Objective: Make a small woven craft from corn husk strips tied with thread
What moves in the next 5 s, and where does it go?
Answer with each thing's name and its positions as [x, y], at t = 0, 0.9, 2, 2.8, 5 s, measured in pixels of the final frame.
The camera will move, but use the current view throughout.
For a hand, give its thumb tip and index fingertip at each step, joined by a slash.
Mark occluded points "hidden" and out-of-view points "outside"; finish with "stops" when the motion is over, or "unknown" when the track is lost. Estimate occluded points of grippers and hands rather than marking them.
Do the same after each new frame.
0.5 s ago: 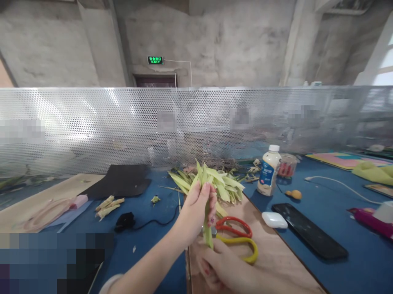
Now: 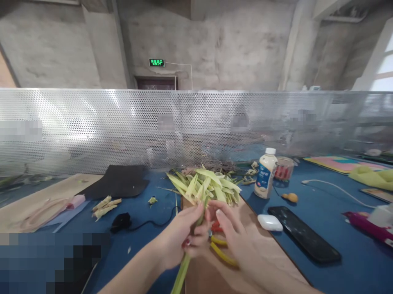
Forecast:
bundle of corn husk strips: [189, 249] [198, 248] [153, 236] [157, 240] [135, 227]
red and yellow scissors: [220, 240] [220, 240] [220, 240] [220, 240] [220, 213]
piece of black thread: [168, 219] [168, 219] hidden [171, 205] [154, 216]
left hand: [204, 201]/[208, 218] [202, 224]/[207, 248] [169, 199]/[166, 203] [169, 200]/[175, 201] [163, 198]/[163, 206]
right hand: [214, 212]/[207, 212] [214, 227]/[212, 226] [186, 213]/[187, 212] [182, 214]/[185, 211] [225, 214]/[231, 204]

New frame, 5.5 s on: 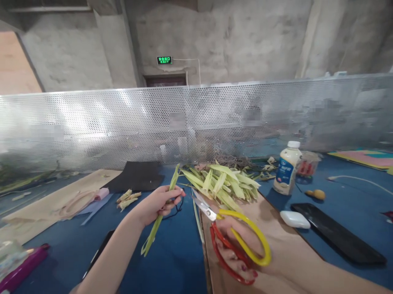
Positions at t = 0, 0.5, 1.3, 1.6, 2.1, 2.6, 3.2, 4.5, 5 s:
bundle of corn husk strips: [160, 215] [159, 212] [164, 206] stops
red and yellow scissors: [233, 215] [215, 227] [215, 222] stops

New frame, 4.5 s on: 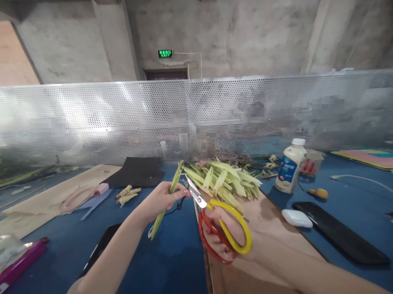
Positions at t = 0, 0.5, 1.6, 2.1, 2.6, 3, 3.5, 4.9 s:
bundle of corn husk strips: [166, 203] [167, 203] [167, 204] [167, 204] [166, 203] [169, 202] [190, 207] [193, 218]
red and yellow scissors: [216, 219] [215, 219] hidden hidden [221, 203] [232, 216] [250, 224] [250, 224]
piece of black thread: [181, 203] [181, 205] [182, 207] [183, 207] [184, 199] [186, 198] [206, 202] [196, 241]
left hand: [188, 191]/[188, 198] [189, 192]/[189, 199] [191, 195]/[191, 202] [190, 195]/[191, 203] [189, 191]/[189, 197] [188, 185]/[188, 190] [210, 194]/[210, 202] [191, 180]/[198, 183]

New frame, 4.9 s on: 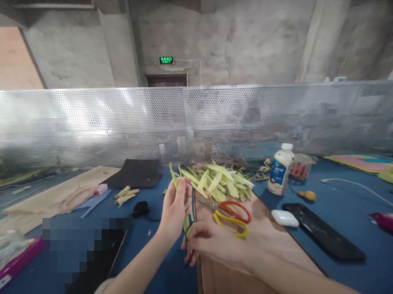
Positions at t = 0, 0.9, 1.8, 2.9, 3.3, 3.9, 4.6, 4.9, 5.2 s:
bundle of corn husk strips: [185, 214] [194, 211] [197, 205] [196, 213] [186, 214] [170, 214] [165, 221] hidden hidden
piece of black thread: [187, 235] [194, 237] [197, 233] [197, 246] [217, 208] [212, 182] [209, 191] [205, 192] [204, 191]
left hand: [184, 179]/[190, 182] [193, 171]/[202, 179] [201, 177]/[206, 175] [202, 173]/[207, 178] [198, 179]/[201, 179] [206, 201]/[209, 187] [202, 195]/[206, 193] [201, 190]/[205, 193] [201, 188]/[205, 197]
right hand: [187, 246]/[191, 249] [192, 244]/[195, 247] [201, 241]/[202, 242] [199, 245]/[196, 245] [217, 194]/[216, 202] [217, 191]/[219, 198] [214, 195]/[213, 200] [212, 195]/[210, 200] [210, 195]/[209, 199]

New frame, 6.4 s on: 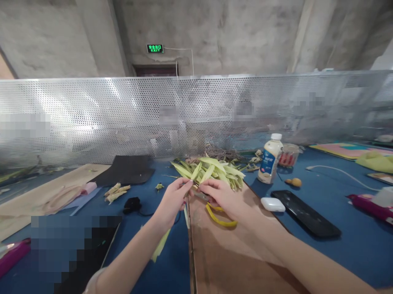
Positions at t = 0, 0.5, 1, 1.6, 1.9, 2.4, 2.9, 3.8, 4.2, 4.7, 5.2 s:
bundle of corn husk strips: [165, 237] [161, 234] hidden hidden hidden hidden [155, 216] [155, 223] [169, 214] stops
piece of black thread: [196, 186] [198, 189] [204, 208] [204, 208] [198, 183] [199, 189] [200, 241] [199, 229] [197, 235] [196, 230] [195, 225]
left hand: [194, 181]/[194, 187] [197, 183]/[196, 189] [204, 203]/[204, 209] [202, 204]/[202, 208] [198, 188]/[197, 194] [195, 190]/[197, 192] [195, 237]/[196, 240] [195, 235]/[196, 238] [194, 237]/[198, 241] [195, 237]/[199, 246] [193, 231]/[193, 246]
right hand: [200, 186]/[202, 193] [203, 189]/[202, 192] [205, 197]/[204, 199] [204, 199]/[203, 202] [211, 176]/[206, 177] [202, 192]/[202, 199] [201, 226]/[208, 234] [202, 230]/[199, 232] [203, 236]/[197, 237] [200, 234]/[198, 238] [197, 233]/[198, 228]

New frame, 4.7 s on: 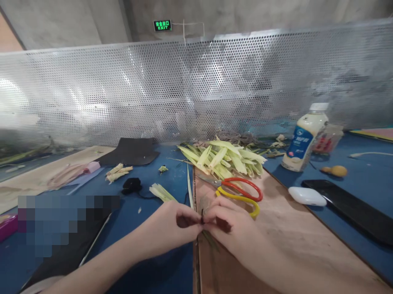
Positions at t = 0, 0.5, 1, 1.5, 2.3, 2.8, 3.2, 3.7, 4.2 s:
bundle of corn husk strips: [169, 198] [168, 198] [166, 198] [187, 191] [199, 207] [201, 212] [193, 201] [190, 200] [189, 199]
piece of black thread: [202, 220] [201, 213] [200, 213] [199, 195] [206, 210] [206, 209] [206, 217] [203, 222] [202, 225]
left hand: [201, 228]/[206, 240] [198, 220]/[197, 238] [197, 221]/[192, 237] [194, 201]/[205, 196] [200, 210]/[209, 208] [206, 218]/[206, 214] [203, 221]/[205, 221] [203, 226]/[204, 220] [201, 224]/[203, 231]
right hand: [207, 225]/[205, 230] [203, 222]/[205, 217] [216, 213]/[205, 213] [199, 221]/[196, 220] [212, 225]/[208, 230] [213, 226]/[214, 233] [214, 219]/[210, 225] [215, 220]/[206, 225] [210, 222]/[205, 226]

